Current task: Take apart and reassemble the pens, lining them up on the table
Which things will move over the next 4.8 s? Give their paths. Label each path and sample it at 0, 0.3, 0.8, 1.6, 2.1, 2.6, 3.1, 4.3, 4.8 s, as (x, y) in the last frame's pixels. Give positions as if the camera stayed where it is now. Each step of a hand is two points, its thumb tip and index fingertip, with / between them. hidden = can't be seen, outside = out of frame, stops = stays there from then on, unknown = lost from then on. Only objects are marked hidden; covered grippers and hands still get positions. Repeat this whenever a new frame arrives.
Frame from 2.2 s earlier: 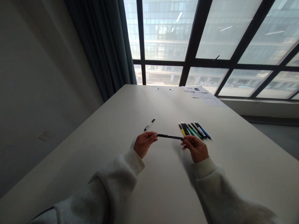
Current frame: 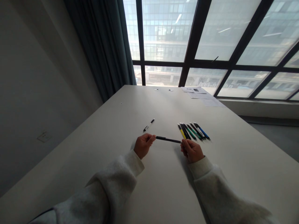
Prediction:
black pen barrel: (168, 139) (168, 139) (168, 143) (166, 150) stops
left hand: (155, 136)/(154, 141) (156, 137)/(155, 139) (158, 140)/(158, 135) (167, 151)/(167, 146) (165, 150)/(164, 149) stops
right hand: (183, 139)/(182, 147) (183, 140)/(182, 146) (179, 143)/(179, 144) (173, 149)/(174, 154) (174, 147)/(175, 150) (172, 151)/(172, 146) (172, 151)/(172, 147) (175, 149)/(175, 145) (178, 144)/(178, 147)

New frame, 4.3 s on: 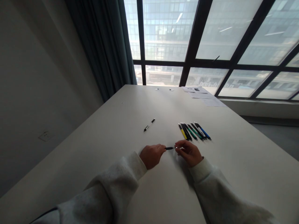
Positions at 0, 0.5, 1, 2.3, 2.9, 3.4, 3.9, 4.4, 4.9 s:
black pen barrel: (167, 149) (167, 148) (167, 149) (166, 147) (167, 149) (167, 149) (164, 147) (170, 165) (171, 171)
thin ink refill: hidden (175, 147) hidden (173, 145) (175, 148) (178, 147) (184, 142) (177, 153) (174, 155)
left hand: (165, 150)/(165, 150) (165, 150)/(165, 150) (165, 150)/(165, 151) (164, 147)/(164, 149) (166, 150)/(166, 151) (165, 151)/(165, 151) (166, 152)/(163, 149) (170, 166)/(176, 159) (168, 172)/(176, 168)
right hand: (176, 149)/(176, 145) (179, 144)/(179, 147) (176, 148)/(177, 146) (181, 146)/(179, 143) (176, 149)/(176, 149) (185, 143)/(187, 145) (192, 139)/(195, 141) (179, 146)/(182, 148) (185, 140)/(187, 142)

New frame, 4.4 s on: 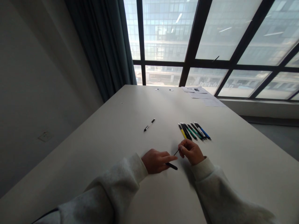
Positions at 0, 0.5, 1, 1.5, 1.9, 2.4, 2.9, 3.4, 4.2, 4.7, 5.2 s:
black pen barrel: (170, 165) (171, 171) (173, 170) (173, 166) (162, 147) (158, 152) (160, 160) (166, 160) stops
left hand: (170, 166)/(176, 159) (169, 171)/(176, 168) (173, 170)/(176, 167) (175, 170)/(176, 162) (165, 147)/(165, 147) (163, 144)/(160, 145) (161, 149)/(159, 150) (167, 152)/(164, 152) (167, 150)/(164, 149) (149, 138)/(152, 141) (148, 137)/(149, 141)
right hand: (179, 146)/(181, 148) (185, 140)/(187, 142) (183, 150)/(185, 152) (180, 152)/(184, 156) (179, 152)/(183, 156) (179, 149)/(183, 155) (180, 149)/(183, 154) (180, 151)/(182, 153) (183, 145)/(185, 151) (195, 145)/(192, 146) (199, 146)/(198, 148)

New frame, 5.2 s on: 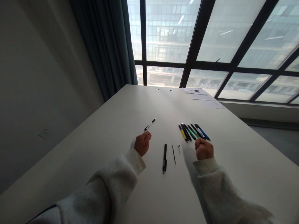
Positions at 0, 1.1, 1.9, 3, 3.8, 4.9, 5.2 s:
black pen barrel: (165, 159) (161, 150) (158, 138) (167, 148) (162, 144) (163, 145) (166, 146)
thin ink refill: (174, 155) (175, 153) (172, 152) (184, 145) (170, 139) (171, 140) (174, 145)
left hand: (148, 136)/(149, 141) (164, 150)/(161, 151) (157, 140)/(159, 138) (167, 149)/(170, 149) (164, 145)/(168, 145) (165, 146)/(168, 146) (166, 148)/(169, 146)
right hand: (198, 147)/(197, 148) (176, 159)/(178, 161) (178, 156)/(176, 156) (180, 149)/(179, 147) (179, 148)/(180, 146) (182, 146)/(177, 140) (184, 148)/(181, 145)

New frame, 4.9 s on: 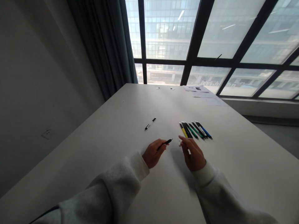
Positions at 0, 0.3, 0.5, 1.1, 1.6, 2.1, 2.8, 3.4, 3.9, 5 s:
black pen barrel: (164, 144) (167, 145) (167, 145) (167, 145) (168, 146) (168, 146) (169, 147) (162, 140) (159, 145) (165, 156)
thin ink refill: (172, 139) (176, 144) (175, 144) hidden hidden hidden hidden hidden hidden hidden
left hand: (166, 145)/(169, 145) (167, 147)/(170, 146) (166, 146)/(169, 145) (167, 147)/(169, 146) (167, 148)/(170, 147) (167, 148)/(170, 147) (168, 149)/(171, 148) (163, 140)/(167, 140) (161, 138)/(164, 140) (169, 150)/(172, 157)
right hand: (183, 145)/(179, 139) (186, 148)/(183, 144) (185, 147)/(182, 144) (183, 149)/(180, 145) (181, 150)/(178, 146) (181, 149)/(178, 146) (179, 151)/(175, 146) (179, 148)/(181, 139) (179, 145)/(177, 143) (180, 146)/(177, 143)

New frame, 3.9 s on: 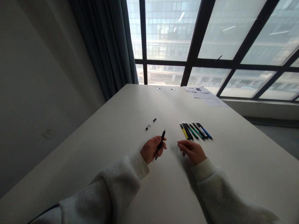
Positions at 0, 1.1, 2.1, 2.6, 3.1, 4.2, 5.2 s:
black pen barrel: (160, 145) (166, 156) (166, 157) stops
silver pen tip cone: (178, 144) (178, 146) (178, 149) (179, 150) (180, 151) (178, 150) hidden
left hand: (162, 138)/(165, 140) (170, 150)/(173, 157) (171, 152)/(173, 158) stops
right hand: (179, 145)/(178, 144) (181, 147)/(178, 144) (178, 149)/(176, 148) (177, 148)/(180, 154) (183, 144)/(181, 159) (178, 152)/(176, 150) (177, 149)/(180, 155)

